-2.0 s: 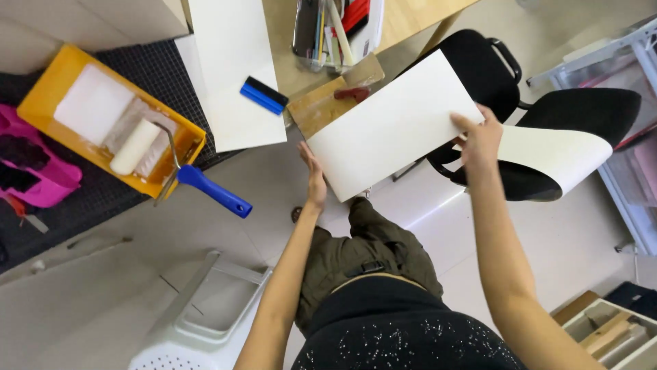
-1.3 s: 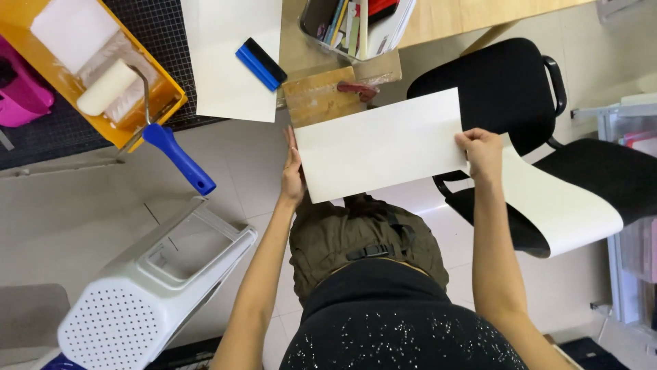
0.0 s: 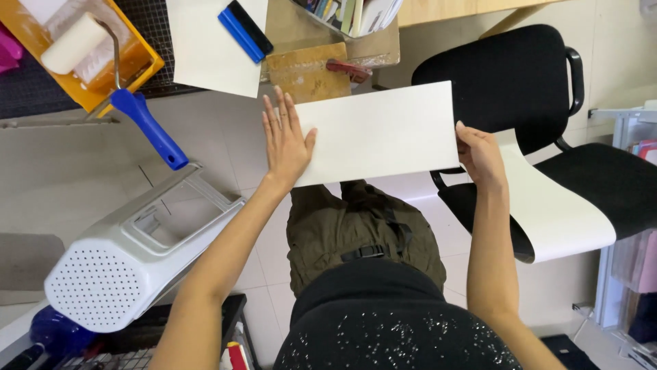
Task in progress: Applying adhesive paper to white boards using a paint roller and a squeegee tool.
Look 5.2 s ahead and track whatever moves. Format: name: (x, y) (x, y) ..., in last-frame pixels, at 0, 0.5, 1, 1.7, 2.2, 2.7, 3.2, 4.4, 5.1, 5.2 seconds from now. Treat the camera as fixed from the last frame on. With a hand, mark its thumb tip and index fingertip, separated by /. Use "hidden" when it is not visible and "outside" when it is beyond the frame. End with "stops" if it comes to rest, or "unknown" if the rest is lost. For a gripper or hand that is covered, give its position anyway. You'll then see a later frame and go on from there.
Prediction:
white board covered with white paper: (370, 135) (365, 132) (304, 149) (301, 157) (363, 138) (360, 136) (361, 138) (343, 145) (347, 140) (347, 145)
blue and black squeegee: (245, 32) (245, 32) (245, 32) (245, 32) (245, 32) (245, 32) (245, 32) (265, 119) (287, 143) (302, 183)
left hand: (314, 129)/(288, 95) (350, 134)/(319, 101) (340, 151)/(315, 118) (321, 145)/(290, 120) (290, 151)/(277, 143) (278, 108)/(278, 101) (294, 168)/(297, 178) (302, 183)/(275, 151) (313, 184)/(278, 155) (312, 184)/(276, 155)
right hand: (456, 124)/(447, 135) (468, 138)/(426, 131) (405, 139)/(364, 145) (327, 161)/(325, 124) (321, 159)/(318, 130) (301, 147)/(296, 118) (303, 146)/(297, 118) (268, 116)/(251, 102) (288, 151)/(284, 144) (296, 174)/(293, 167)

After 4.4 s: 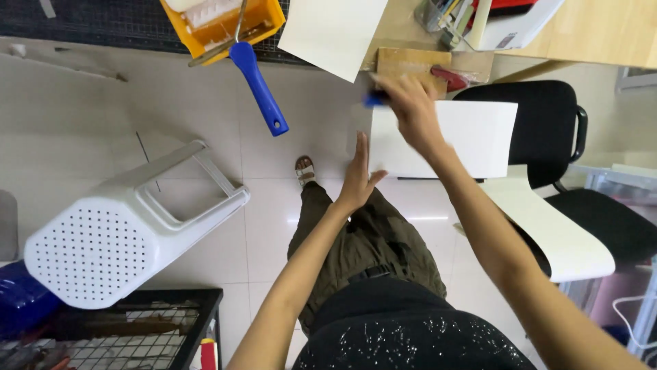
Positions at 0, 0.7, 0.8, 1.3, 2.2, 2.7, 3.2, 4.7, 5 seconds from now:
white board covered with white paper: (441, 140) (440, 136) (438, 141) (438, 141) (438, 138) (440, 133) (439, 128) stops
blue and black squeegee: (378, 99) (374, 129) (377, 171) (421, 150) (403, 166) (423, 114) (370, 98) hidden (382, 97)
left hand: (387, 169)/(364, 134) (385, 173)/(365, 138) (385, 174)/(364, 138) (380, 173)/(362, 137) (378, 171)/(363, 135) (392, 131)/(356, 111) (390, 123)/(360, 105) (342, 98)/(363, 98) (354, 106)/(360, 86)
right hand: (384, 96)/(375, 79) (375, 136)/(374, 128) (376, 160)/(375, 153) (421, 154)/(434, 152) (394, 165)/(409, 163) (428, 115)/(426, 107) (376, 101)/(373, 87) (377, 131)/(365, 126) (379, 95)/(386, 73)

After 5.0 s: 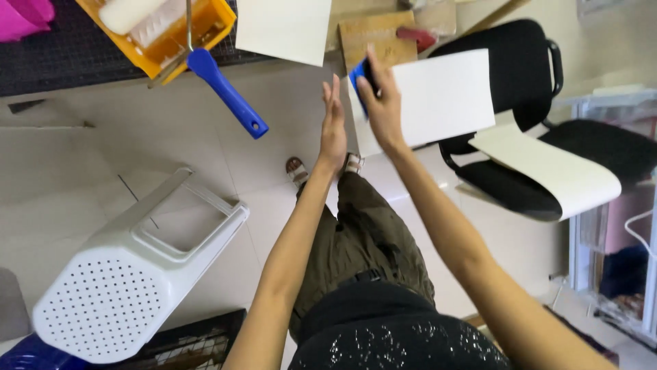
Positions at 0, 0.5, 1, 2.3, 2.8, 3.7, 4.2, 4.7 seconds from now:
white board covered with white paper: (423, 101) (420, 105) (420, 101) (428, 112) (433, 110) (441, 106) (446, 99) (447, 98)
blue and black squeegee: (362, 82) (341, 99) (345, 115) (347, 127) (363, 120) (398, 104) (387, 137) (468, 139)
left hand: (337, 99)/(337, 77) (341, 98)/(331, 79) (352, 116)/(338, 93) (349, 116)/(331, 92) (337, 102)/(350, 94) (360, 79)/(386, 89) (382, 96)/(376, 91) (382, 104)/(369, 79)
right hand: (358, 81)/(360, 57) (372, 94)/(376, 71) (371, 93)/(376, 71) (379, 111)/(374, 86) (361, 121)/(357, 108) (395, 111)/(410, 97) (391, 139)/(402, 131) (459, 134)/(463, 135)

